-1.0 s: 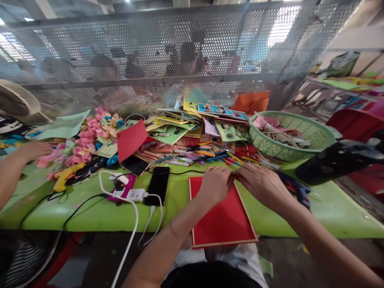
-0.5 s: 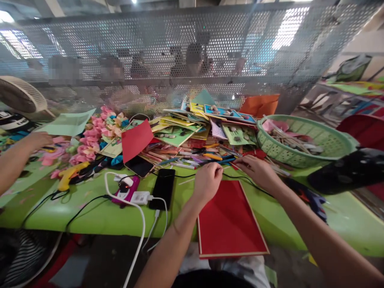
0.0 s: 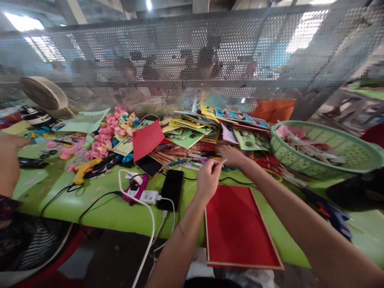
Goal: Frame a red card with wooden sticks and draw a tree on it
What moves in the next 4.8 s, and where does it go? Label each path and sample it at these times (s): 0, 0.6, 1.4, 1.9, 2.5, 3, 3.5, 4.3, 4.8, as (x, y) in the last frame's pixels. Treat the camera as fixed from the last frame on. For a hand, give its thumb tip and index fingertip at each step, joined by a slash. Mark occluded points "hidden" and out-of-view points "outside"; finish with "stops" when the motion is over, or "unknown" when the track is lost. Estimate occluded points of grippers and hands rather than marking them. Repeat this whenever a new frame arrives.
thin wooden stick: (212, 169) (209, 167) (205, 169) (204, 175) (204, 175) (206, 168) (207, 169) (208, 175) (227, 188)
orange-handled cutters: hidden hidden (227, 163) (226, 162) (230, 161) (225, 150) (228, 155) stops
left hand: (219, 164)/(222, 168) (218, 162)/(221, 166) (216, 161)/(218, 164) (217, 164)/(220, 166) (219, 163)/(219, 167) (211, 164)/(217, 158) (216, 168)/(217, 152) (208, 174)/(210, 175) (209, 185)/(212, 186)
right hand: (213, 161)/(213, 150) (213, 160)/(214, 152) (227, 173)/(218, 165) (228, 172)/(220, 167) (231, 170)/(226, 168) (217, 156)/(217, 145) (233, 161)/(224, 155) (243, 187)/(241, 188) (240, 188)/(239, 189)

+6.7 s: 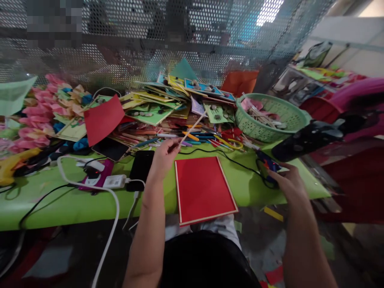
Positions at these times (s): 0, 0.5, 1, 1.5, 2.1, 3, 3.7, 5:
thin wooden stick: (191, 130) (201, 174) (208, 190) (203, 191) stops
blue hot glue gun: hidden (288, 159) (227, 161) (169, 163) (163, 165) (165, 165) (165, 164) (179, 161)
left hand: (180, 146)/(183, 140) (179, 181)/(184, 182) (185, 192)/(188, 192) stops

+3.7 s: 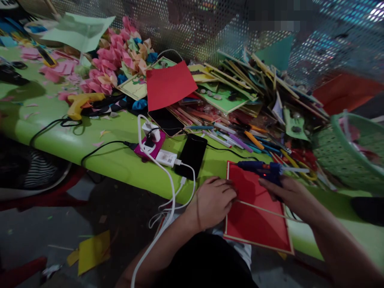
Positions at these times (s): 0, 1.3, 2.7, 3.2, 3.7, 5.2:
blue hot glue gun: (268, 171) (279, 174) (287, 179) (287, 179) hidden (292, 181)
right hand: (256, 179)/(273, 195) (267, 182)/(288, 198) (276, 184)/(293, 202) (276, 184)/(293, 203) unknown

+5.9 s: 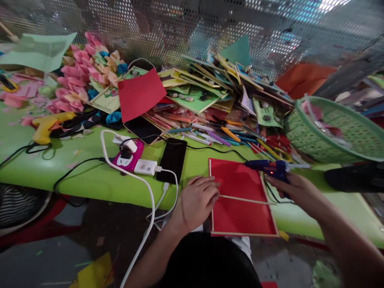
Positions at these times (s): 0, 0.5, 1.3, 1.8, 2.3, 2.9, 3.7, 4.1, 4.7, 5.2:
blue hot glue gun: (273, 170) (278, 170) (292, 171) (284, 171) (278, 169) (282, 170) (290, 172) (284, 171) (277, 169) (327, 173)
right hand: (264, 176)/(280, 193) (269, 177)/(286, 195) (281, 177)/(297, 195) (272, 177)/(289, 195) (266, 176)/(283, 193) (271, 177)/(288, 194) (278, 178)/(294, 196) (273, 176)/(291, 195) (265, 175)/(281, 193) (307, 179)/(306, 193)

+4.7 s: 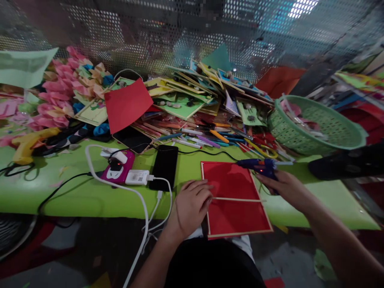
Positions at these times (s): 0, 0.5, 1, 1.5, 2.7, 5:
thin wooden stick: (236, 200) (236, 198) (231, 190) (242, 177) (243, 184) (217, 163)
blue hot glue gun: (263, 167) (305, 167) (310, 168) (314, 169) stops
left hand: (210, 197)/(214, 201) (208, 197)/(213, 200) (205, 192)/(209, 193) (219, 180)/(221, 180) (220, 182)/(221, 183) (207, 178)/(207, 165)
right hand: (254, 174)/(270, 189) (291, 174)/(292, 187) unknown

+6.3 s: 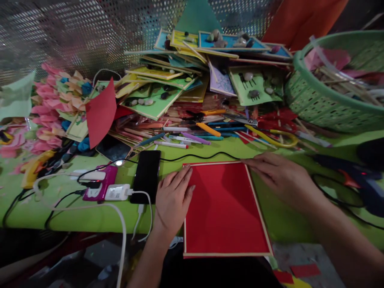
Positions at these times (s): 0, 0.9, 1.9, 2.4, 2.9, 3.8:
right hand: (254, 167)/(241, 161) (252, 174)/(240, 164) (253, 172)/(243, 166) (254, 176)/(241, 171) unknown

